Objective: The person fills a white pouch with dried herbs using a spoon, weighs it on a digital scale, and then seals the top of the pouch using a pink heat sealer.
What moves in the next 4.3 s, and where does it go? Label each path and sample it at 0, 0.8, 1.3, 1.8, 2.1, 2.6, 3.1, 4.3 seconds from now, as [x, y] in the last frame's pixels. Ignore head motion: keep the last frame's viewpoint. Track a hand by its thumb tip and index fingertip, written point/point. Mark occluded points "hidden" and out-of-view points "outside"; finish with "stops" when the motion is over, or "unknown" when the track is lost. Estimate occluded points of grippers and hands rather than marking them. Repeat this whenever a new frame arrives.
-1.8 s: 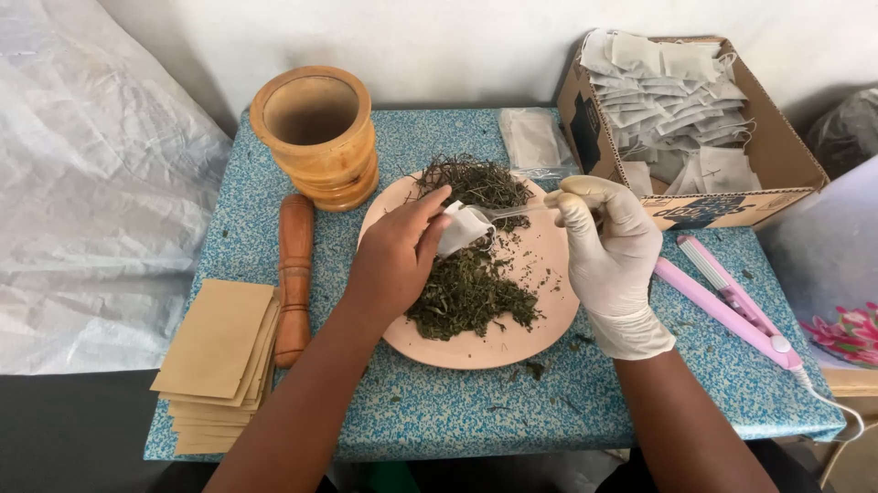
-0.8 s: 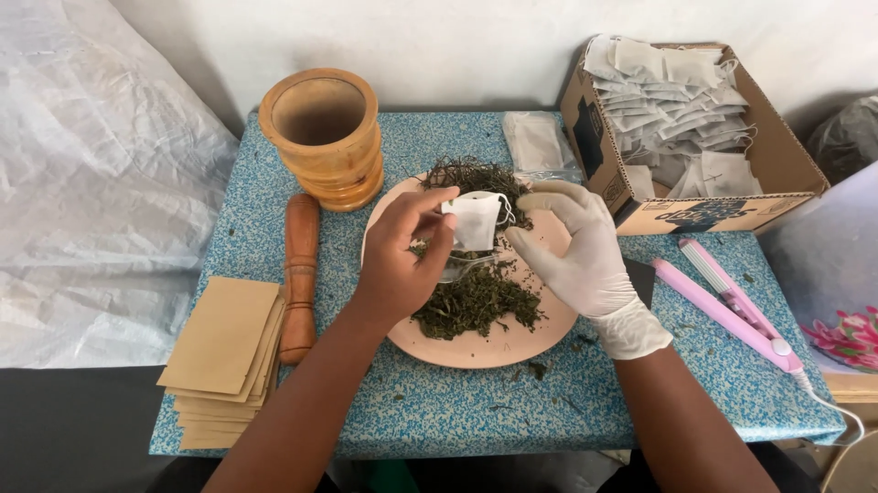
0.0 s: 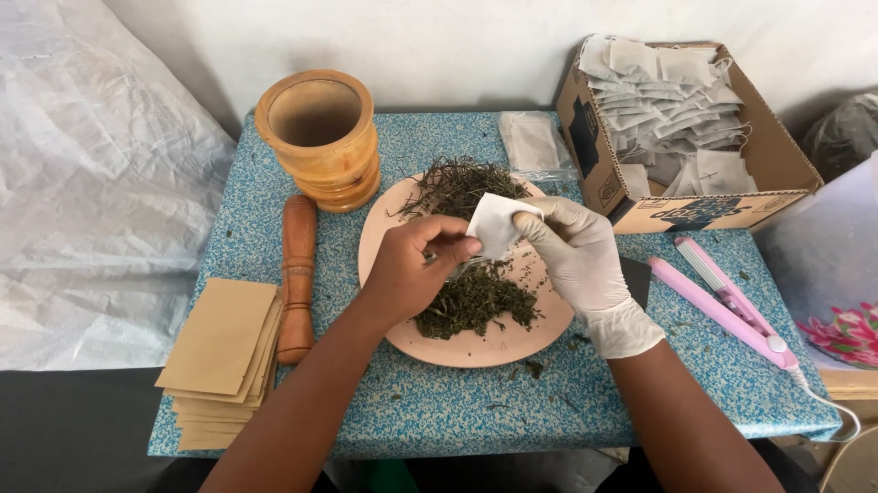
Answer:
white drawstring tea pouch: [498, 226] [497, 234] [495, 222] [497, 228] [494, 225] [499, 219] [485, 207] [616, 219]
left hand: [477, 244]/[474, 233] [468, 238]/[474, 224] [466, 230]/[469, 219] [465, 230]/[472, 219] [461, 226]/[467, 214] [433, 217]/[448, 195] [471, 239]/[468, 211] [592, 242]/[602, 219]
right hand: [509, 217]/[508, 215] [496, 229]/[508, 207] [504, 219]/[508, 208] [506, 218]/[525, 183] [496, 226]/[505, 221] [514, 206]/[521, 194] [489, 219]/[489, 219] [621, 234]/[621, 228]

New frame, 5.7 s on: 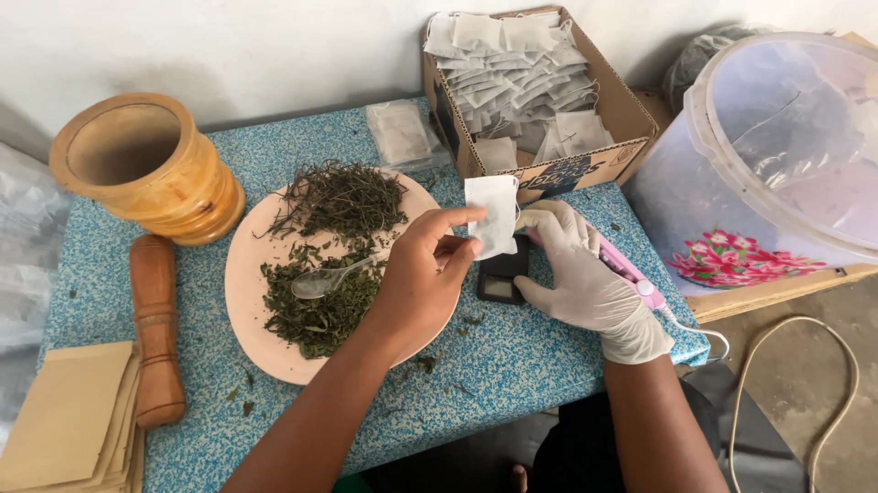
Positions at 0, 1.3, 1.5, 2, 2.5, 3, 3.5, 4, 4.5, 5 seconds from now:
white drawstring tea pouch: [491, 215] [509, 231] [514, 238] [509, 231] [506, 242] [509, 246] [519, 246] stops
left hand: [472, 241]/[483, 211] [480, 251]/[497, 230] [485, 253]/[503, 235] [481, 254]/[495, 219] [483, 281]/[494, 255] [477, 281]/[499, 250] [478, 283]/[504, 254] [477, 284]/[505, 254] [479, 285]/[508, 253] [481, 285]/[512, 253]
right hand: [514, 286]/[511, 223] [517, 243]/[516, 219] [515, 244]/[519, 224] [521, 242]/[544, 213] [516, 247]/[513, 234] [535, 237]/[527, 226] [563, 217]/[560, 204] stops

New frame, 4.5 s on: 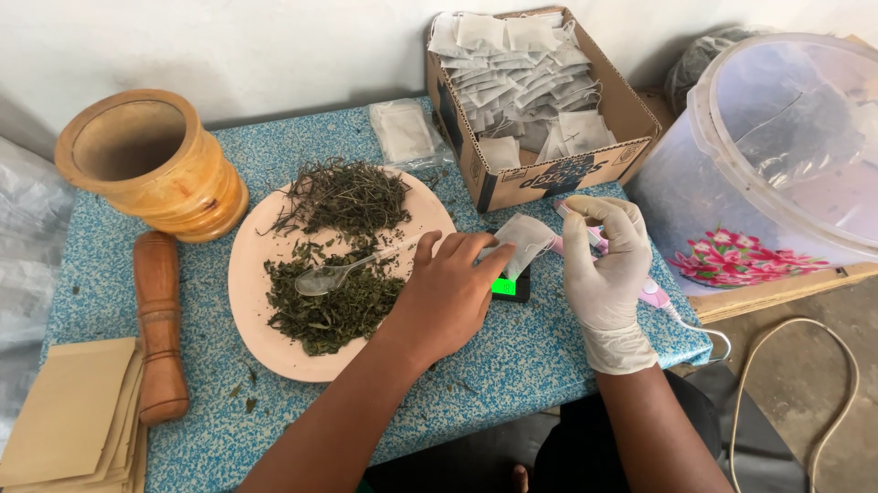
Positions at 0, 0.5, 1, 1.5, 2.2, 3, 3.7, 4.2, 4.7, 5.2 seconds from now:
white drawstring tea pouch: [521, 242] [521, 242] [521, 242] [521, 242] [516, 244] [436, 203] [315, 221] [302, 220] [303, 223] [311, 231]
clear plastic spoon: [348, 267] [348, 267] [348, 267] [348, 267] [348, 267] [348, 267] [342, 268] [351, 189] [366, 199] [363, 205]
left hand: [482, 282]/[511, 250] [484, 282]/[515, 250] [486, 285]/[512, 259] [494, 285]/[517, 256] [495, 272]/[504, 268] [426, 236]/[423, 212] [306, 243]/[297, 225] [278, 233]/[287, 210] [282, 237]/[276, 196] [283, 241]/[280, 199]
right hand: [571, 210]/[570, 200] [570, 209]/[568, 201] [569, 211]/[568, 202] [570, 210]/[566, 202] [533, 236]/[536, 211] [431, 230]/[451, 142] [383, 262]/[376, 250] [423, 195]/[429, 186] [411, 204]/[421, 190] [419, 178]/[421, 179]

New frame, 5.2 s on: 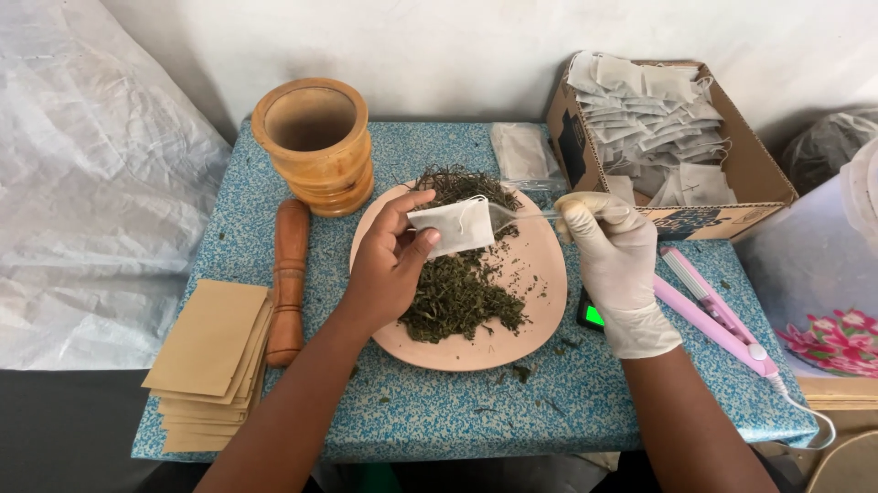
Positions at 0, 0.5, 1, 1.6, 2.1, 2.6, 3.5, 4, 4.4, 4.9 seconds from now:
clear plastic spoon: [527, 214] [503, 229] [504, 225] [499, 228] [500, 230] [501, 227] [514, 223] [511, 223] [520, 217] [523, 216]
left hand: [430, 230]/[432, 193] [433, 231]/[440, 200] [436, 234]/[439, 194] [439, 238]/[440, 198] [466, 267]/[453, 204] [459, 260]/[450, 200] [454, 258]/[449, 201] [452, 256]/[447, 198] [440, 245]/[440, 194] [439, 241]/[438, 192]
right hand: [564, 199]/[562, 200] [538, 213]/[536, 215] [552, 203]/[539, 213] [544, 210]/[539, 215] [545, 209]/[537, 217] [551, 207]/[542, 217] [554, 201]/[541, 215] [553, 203]/[543, 213] [567, 198]/[553, 209] [572, 196]/[554, 207]

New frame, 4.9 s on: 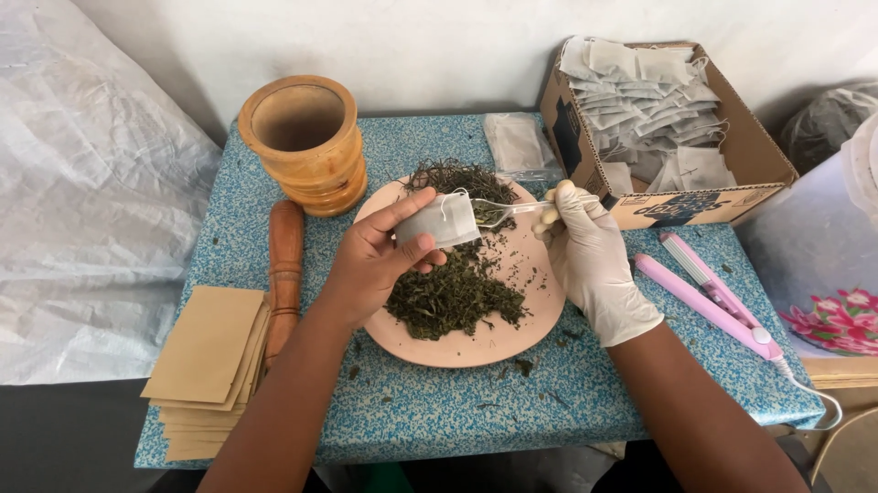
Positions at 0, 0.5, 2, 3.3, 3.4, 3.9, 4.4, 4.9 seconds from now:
white drawstring tea pouch: [438, 222] [430, 227] [427, 226] [427, 233] [433, 236] [431, 233] [417, 216] [465, 242]
clear plastic spoon: [516, 208] [506, 214] [500, 214] [454, 277] stops
left hand: [431, 238]/[428, 188] [426, 229]/[425, 192] [427, 230]/[421, 195] [435, 237]/[422, 188] [438, 239]/[427, 190] [439, 238]/[429, 193] [416, 222]/[408, 176] [448, 245]/[449, 236]
right hand: [566, 185]/[548, 197] [557, 190]/[545, 200] [550, 194]/[532, 207] [486, 238]/[503, 197] [476, 245]/[489, 196] [488, 224]/[491, 216] [447, 271]/[451, 238] [473, 235]/[478, 229]

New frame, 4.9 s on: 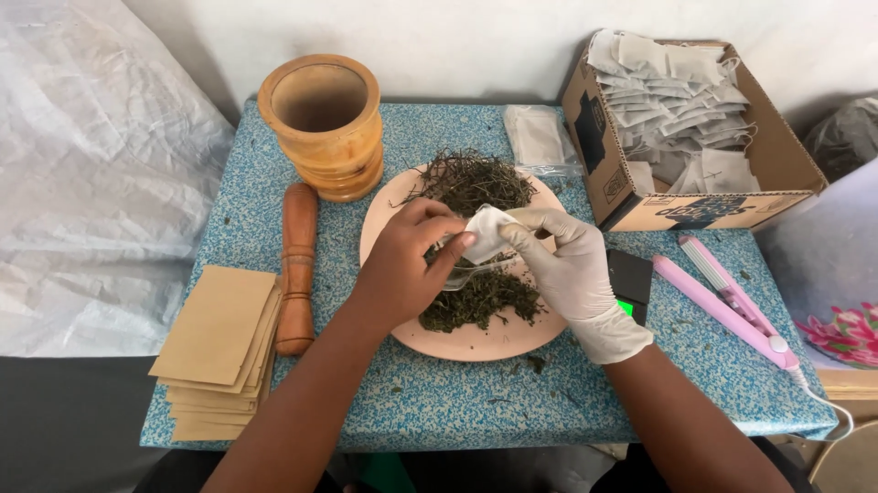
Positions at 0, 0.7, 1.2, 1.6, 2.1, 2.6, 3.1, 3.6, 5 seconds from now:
white drawstring tea pouch: [486, 234] [494, 225] [494, 227] [491, 223] [491, 222] [490, 224] [527, 204] [630, 203] [655, 264]
left hand: [469, 236]/[470, 227] [464, 231]/[467, 228] [466, 227]/[464, 224] [465, 228]/[464, 226] [467, 228]/[464, 227] [466, 229]/[464, 231] [491, 226]/[497, 213] [605, 220]/[612, 204] [605, 249]/[658, 213]
right hand: [493, 228]/[498, 221] [514, 215]/[519, 187] [504, 219]/[505, 219] [506, 218]/[507, 207] [504, 219]/[506, 222] [489, 227]/[497, 235] [527, 211]/[544, 216] [646, 216]/[643, 199] [720, 263]/[717, 234]

